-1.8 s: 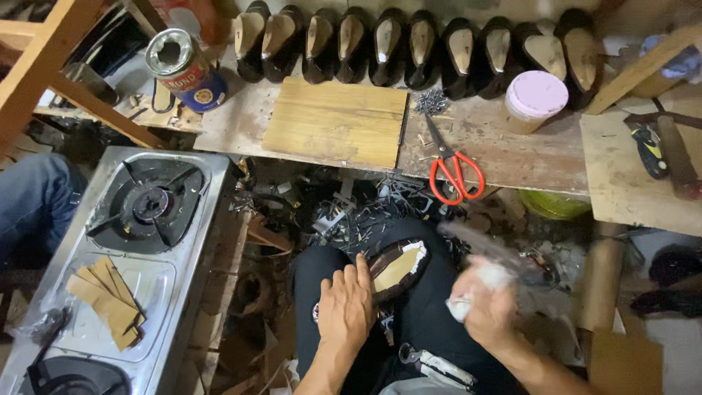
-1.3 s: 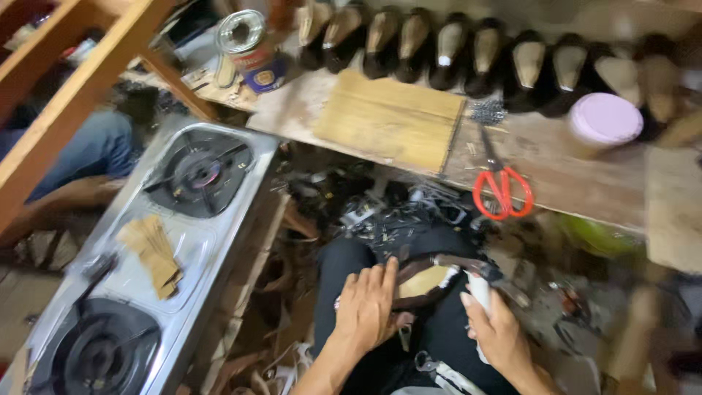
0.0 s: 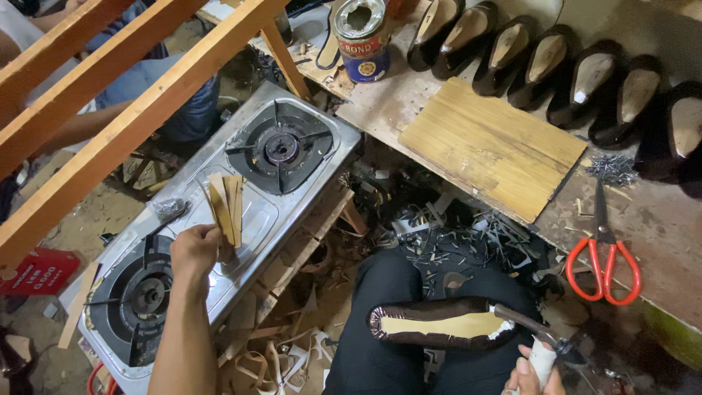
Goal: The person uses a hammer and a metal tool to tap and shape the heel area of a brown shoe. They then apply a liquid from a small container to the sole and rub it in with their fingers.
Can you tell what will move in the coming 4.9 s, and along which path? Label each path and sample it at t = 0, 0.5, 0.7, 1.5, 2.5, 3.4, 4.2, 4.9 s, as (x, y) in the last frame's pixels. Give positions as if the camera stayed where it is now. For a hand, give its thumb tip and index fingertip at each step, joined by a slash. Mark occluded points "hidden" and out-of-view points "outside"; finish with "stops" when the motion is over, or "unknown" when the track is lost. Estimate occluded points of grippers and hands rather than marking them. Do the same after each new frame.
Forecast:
hammer with white handle: (541, 360) (539, 353) (539, 353) (542, 362) (555, 358) (583, 372) (552, 364) (574, 376)
tan cardboard strip: (214, 208) (221, 212) (214, 209) (227, 183) (444, 343) (471, 331) (454, 338) (457, 342)
left hand: (217, 228)/(219, 228) (225, 227)/(231, 229) (222, 227)/(230, 231) (230, 204)/(222, 190) (398, 310)/(410, 302) (381, 298)/(398, 289) (407, 324)/(404, 295) (412, 330)/(404, 303)
right hand: (522, 355)/(527, 343) (521, 345)/(525, 332) (519, 349)/(524, 334) (522, 356)/(530, 342) (500, 354)/(516, 336) (535, 348)/(542, 333) (511, 349)/(522, 334) (531, 384)/(547, 367)

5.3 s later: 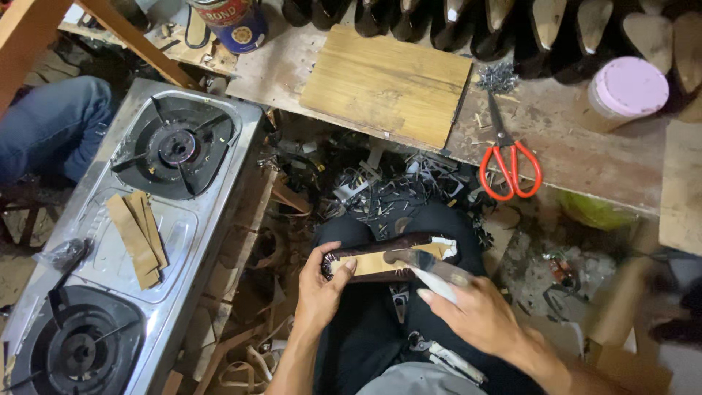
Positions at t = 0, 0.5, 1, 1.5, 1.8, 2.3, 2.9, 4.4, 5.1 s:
brown shoe on wooden last: (388, 260) (388, 259) (392, 254) (400, 248) (402, 245) (400, 245) (390, 220) outside hidden
hammer with white handle: (437, 283) (477, 289) (498, 308) (403, 288) (434, 313) (527, 204) (599, 214) stops
tan cardboard strip: (378, 262) (387, 259) (388, 256) (395, 252) (392, 250) (392, 250) hidden hidden hidden
left hand: (352, 263)/(341, 245) (349, 262)/(338, 244) (350, 259)/(343, 242) (324, 243)/(345, 236) (318, 242)/(346, 234) (344, 245)/(342, 236) (370, 256)/(401, 255) (568, 142)/(578, 153) (695, 81)/(698, 84)
right hand: (428, 304)/(426, 282) (472, 297)/(483, 298) (452, 300)/(455, 276) (400, 294)/(401, 280) (399, 289)/(403, 267) (512, 207)/(534, 195) (427, 295)/(435, 228) unknown

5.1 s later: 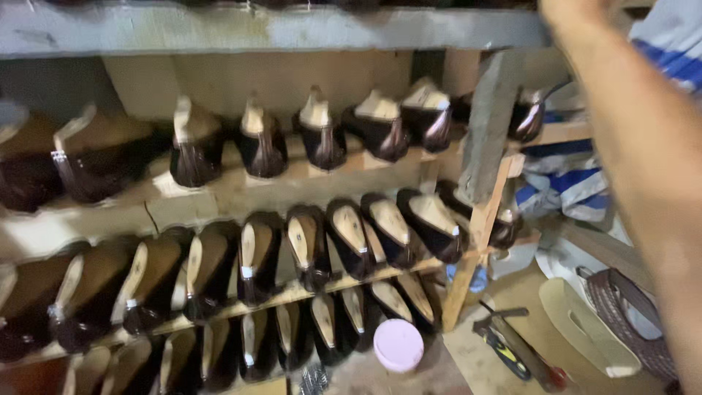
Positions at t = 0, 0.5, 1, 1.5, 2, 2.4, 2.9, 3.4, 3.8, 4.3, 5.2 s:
hammer with white handle: outside outside outside outside (451, 383) (458, 394) (463, 394) (459, 386) stops
clump of small nails: (315, 380) (315, 380) (315, 380) (315, 380) (315, 380) (315, 380) (315, 380) (315, 380) (315, 380) (298, 369) outside
left hand: (404, 312)/(410, 307) (396, 376)/(402, 364) outside outside outside outside outside outside outside (316, 377)/(314, 350) outside

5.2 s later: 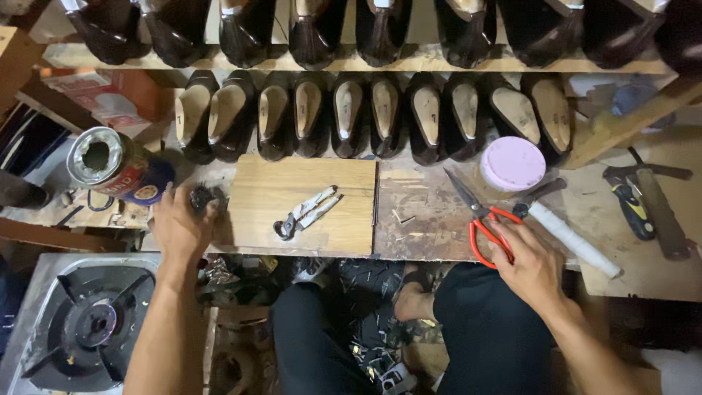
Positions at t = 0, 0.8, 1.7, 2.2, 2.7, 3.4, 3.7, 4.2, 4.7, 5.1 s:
red-handled scissors: (485, 221) (455, 225) (455, 225) (455, 225) (455, 225) (455, 225) (455, 225) (455, 225) (453, 225) (511, 253)
left hand: (217, 204)/(194, 179) (338, 199)/(321, 180) (337, 201)/(320, 183) (336, 202)/(320, 184) (338, 198)/(321, 181) (335, 197)/(317, 174) (336, 205)/(317, 179) (334, 209)/(319, 185) (334, 203)/(318, 185) (332, 204)/(316, 186)
right hand: (494, 245)/(494, 223) (391, 254)/(391, 242) (378, 279)/(370, 268) (388, 228)/(386, 228) (382, 196)/(378, 187) (330, 178)/(324, 162) (203, 173)/(198, 169) (337, 205)/(335, 193) (432, 254)/(439, 224) (494, 284)/(488, 247)

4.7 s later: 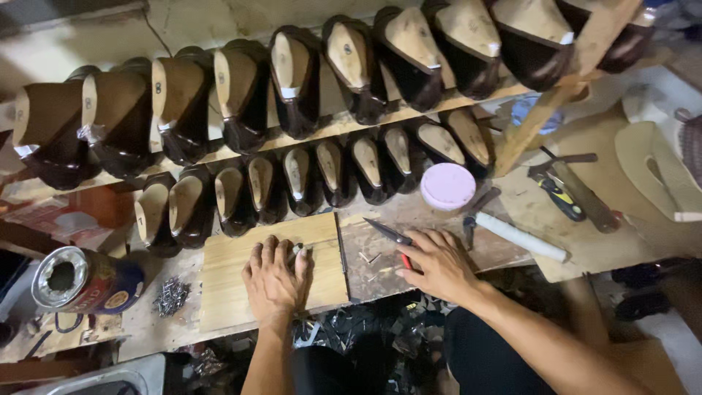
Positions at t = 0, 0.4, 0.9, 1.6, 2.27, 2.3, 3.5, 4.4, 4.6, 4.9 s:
red-handled scissors: (408, 244) (458, 253) (517, 223) (544, 229) stops
small plastic glue tub: (445, 200) (445, 200) (445, 200) (399, 242) (409, 239) (409, 239) (410, 236) stops
round pink lid: (448, 184) (448, 184) (448, 184) (404, 229) (450, 204) (451, 204) (491, 203) stops
brown shoe on wooden last: (469, 139) (469, 139) (469, 139) (469, 139) (469, 139) (469, 139) (469, 139) (466, 160) (453, 190) (393, 276)
brown shoe on wooden last: (439, 143) (439, 143) (439, 143) (439, 143) (439, 143) (439, 143) (428, 150) stops
left hand: (302, 253)/(284, 240) (301, 254)/(283, 242) (300, 255)/(283, 243) (395, 277)/(357, 219) (419, 273)/(377, 216) (419, 272)/(378, 216) (423, 269)/(370, 214) (387, 243)/(363, 214) (374, 236)/(360, 213) (372, 273)/(373, 234)
right hand: (403, 276)/(403, 247) (464, 288)/(448, 255) (497, 238)/(495, 207) (393, 263)/(394, 216) (459, 189)/(457, 173) (461, 189)/(460, 174) (424, 156)/(427, 151) (478, 154)/(477, 144) (494, 202)/(483, 192) (439, 294)/(424, 282)

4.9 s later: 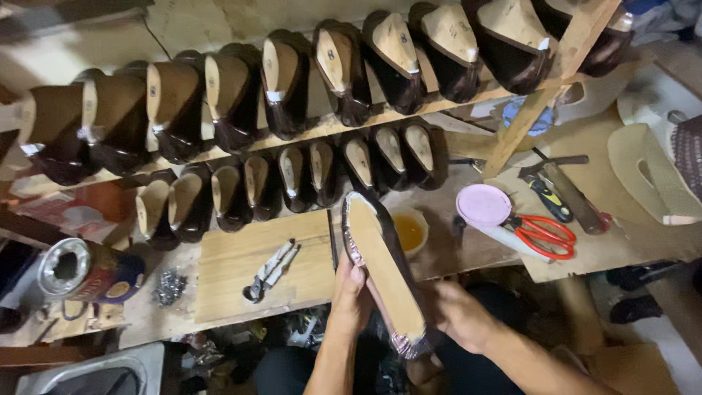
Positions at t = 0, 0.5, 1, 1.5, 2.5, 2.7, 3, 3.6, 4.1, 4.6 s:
brown shoe on wooden last: (384, 274) (341, 294) (360, 296) (364, 298) (363, 298) (371, 304) (377, 309) (385, 317) (383, 309) (352, 298)
left hand: (360, 271)/(365, 233) (310, 286)/(339, 274) (329, 279)/(351, 258) (330, 280)/(354, 259) (327, 275)/(350, 250) (337, 278)/(360, 253) (345, 282)/(367, 257) (358, 292)/(372, 265) (353, 283)/(369, 259) (318, 289)/(344, 273)
right hand: (430, 293)/(417, 280) (407, 257)/(412, 227) (402, 264)/(404, 232) (406, 267)/(403, 234) (410, 261)/(414, 262) (391, 335)/(369, 304) (384, 313)/(364, 286) (390, 298)/(373, 284) (387, 353)/(364, 340) (393, 255)/(397, 229)

